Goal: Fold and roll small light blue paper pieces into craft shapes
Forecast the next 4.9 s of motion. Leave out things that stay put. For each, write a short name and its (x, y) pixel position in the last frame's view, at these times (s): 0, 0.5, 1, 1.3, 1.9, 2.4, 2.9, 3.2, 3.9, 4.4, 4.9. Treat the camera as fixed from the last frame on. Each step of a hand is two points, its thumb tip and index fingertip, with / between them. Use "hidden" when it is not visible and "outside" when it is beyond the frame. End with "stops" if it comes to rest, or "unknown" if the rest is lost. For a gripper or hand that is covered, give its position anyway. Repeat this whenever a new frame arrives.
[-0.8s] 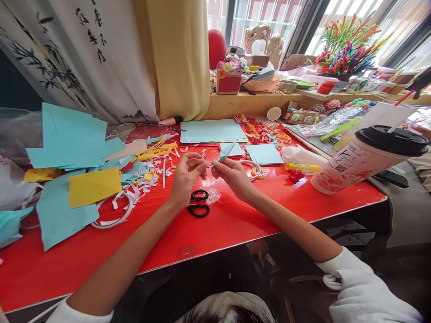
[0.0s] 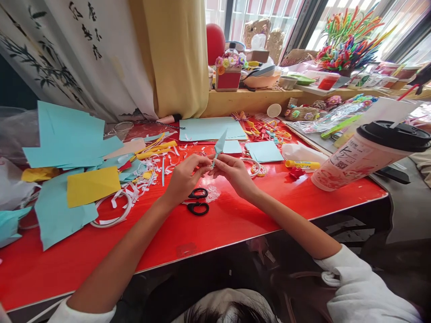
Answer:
pointed folded light blue paper piece: (220, 145) (216, 144) (213, 146) (214, 147) (213, 149) (214, 148) (209, 147) (207, 145) (204, 150) (204, 151) (211, 144)
left hand: (210, 169)/(212, 166) (207, 169)/(214, 167) (209, 170)/(214, 168) (209, 172)/(213, 169) (212, 174)/(214, 171) (210, 171)/(211, 165) (211, 174)/(210, 168) (210, 173)/(209, 168) (209, 172)/(207, 174) (213, 176)/(204, 170) (213, 169)/(211, 162)
right hand: (217, 160)/(211, 164) (214, 163)/(205, 164) (213, 168)/(203, 166) (214, 169)/(203, 167) (212, 172)/(203, 171) (212, 168)/(204, 163) (213, 167)/(204, 159) (213, 166)/(204, 158) (209, 173)/(201, 168) (212, 171)/(206, 167) (215, 165)/(208, 155)

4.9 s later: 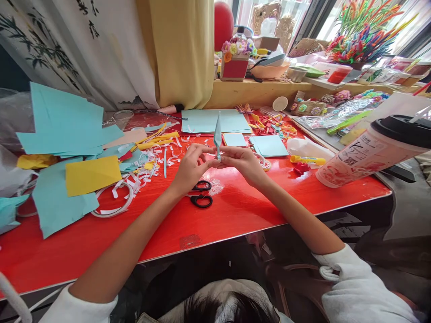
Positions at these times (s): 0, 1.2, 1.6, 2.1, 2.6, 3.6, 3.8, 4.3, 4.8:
pointed folded light blue paper piece: (218, 135) (227, 147) (220, 152) (211, 136) (211, 141) (198, 143) (188, 141) (125, 123) (130, 123)
left hand: (218, 161)/(217, 154) (219, 159)/(218, 158) (222, 161)/(218, 161) (217, 155)/(213, 159) (212, 153)/(213, 155) (204, 146)/(202, 139) (193, 139)/(190, 139) (126, 111)/(131, 124) (136, 112)/(138, 125)
right hand: (222, 157)/(214, 146) (221, 158)/(220, 157) (222, 161)/(223, 166) (217, 162)/(214, 155) (218, 160)/(218, 158) (214, 162)/(216, 164) (223, 154)/(221, 154) (205, 186)/(203, 184) (158, 204)/(152, 190)

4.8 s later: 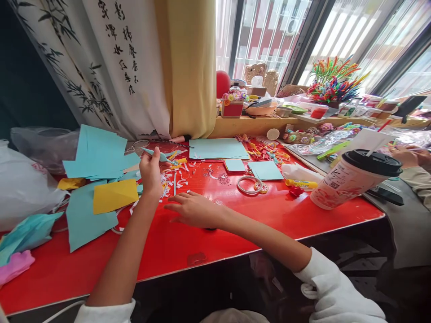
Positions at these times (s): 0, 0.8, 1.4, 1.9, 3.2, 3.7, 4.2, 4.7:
pointed folded light blue paper piece: (156, 155) (259, 132) hidden hidden hidden hidden hidden hidden
left hand: (162, 148)/(161, 156) (204, 162)/(213, 169) (223, 186)/(222, 192) (210, 180)/(209, 171) (230, 167)/(230, 163) (234, 159)/(234, 155) (235, 168)/(236, 166) (234, 159)/(235, 162)
right hand: (171, 221)/(167, 208) (267, 143)/(269, 133) (265, 161)/(265, 160) (259, 163)/(265, 160) (259, 163)/(259, 152) (243, 164)/(237, 163) (242, 161)/(236, 159) (241, 163)/(236, 166)

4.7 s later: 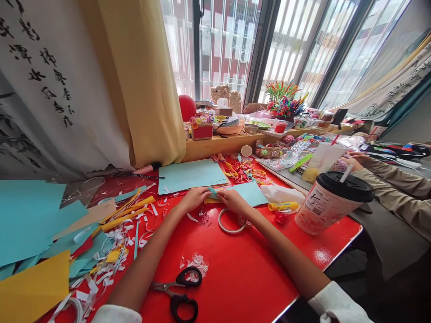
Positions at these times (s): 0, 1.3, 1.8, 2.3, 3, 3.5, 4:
left hand: (210, 192)/(212, 194) (207, 194)/(205, 189) (209, 195)/(209, 195) (212, 208)/(210, 199) (211, 203)/(209, 196) (204, 183)/(204, 188) (213, 193)/(210, 190)

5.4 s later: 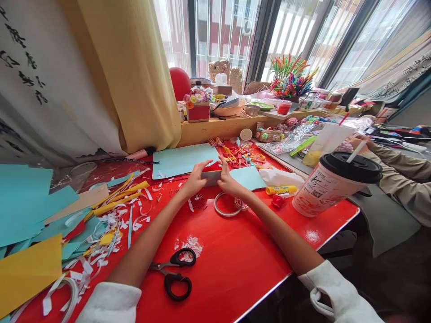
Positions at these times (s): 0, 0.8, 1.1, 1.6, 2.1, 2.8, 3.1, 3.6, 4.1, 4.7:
small light blue paper square: hidden hidden hidden hidden hidden (213, 178) (212, 169) (214, 169) (216, 170) (222, 172)
left hand: (208, 179)/(213, 161) (206, 178)/(215, 166) (206, 178)/(212, 163) (208, 177)/(208, 168) (210, 186)/(210, 180) (207, 185)/(208, 181) (206, 174)/(208, 173) (209, 163)/(208, 159) (211, 159)/(219, 159) (215, 166)/(216, 162)
right hand: (220, 181)/(218, 154) (219, 176)/(217, 160) (219, 177)/(216, 166) (217, 179)/(212, 169) (218, 181)/(216, 176) (221, 172)/(218, 174) (221, 165)/(219, 172) (219, 168)/(218, 170) (219, 166)/(218, 172) (226, 157)/(210, 171)

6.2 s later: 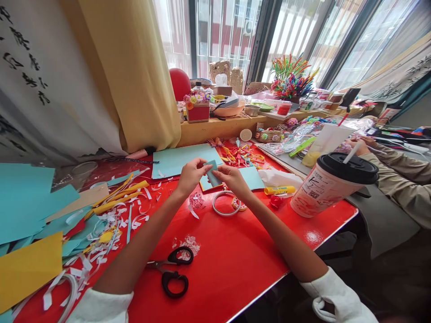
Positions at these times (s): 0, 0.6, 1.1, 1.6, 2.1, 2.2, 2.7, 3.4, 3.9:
small light blue paper square: (213, 173) (210, 172) (209, 170) (208, 164) (209, 163) (207, 167) (206, 169) (207, 169) (210, 170)
left hand: (214, 165)/(211, 166) (210, 163)/(207, 165) (210, 162)/(204, 167) (212, 167)/(205, 173) (215, 169)/(206, 173) (210, 163)/(200, 171) (205, 159)/(206, 167) (209, 163)/(211, 168) (207, 169)/(211, 163)
right hand: (213, 171)/(212, 174) (211, 176)/(210, 178) (211, 175)/(214, 179) (212, 172)/(214, 177) (211, 172)/(215, 179) (209, 175)/(214, 181) (209, 178)/(213, 184) (214, 177)/(216, 182) (213, 173)/(219, 181)

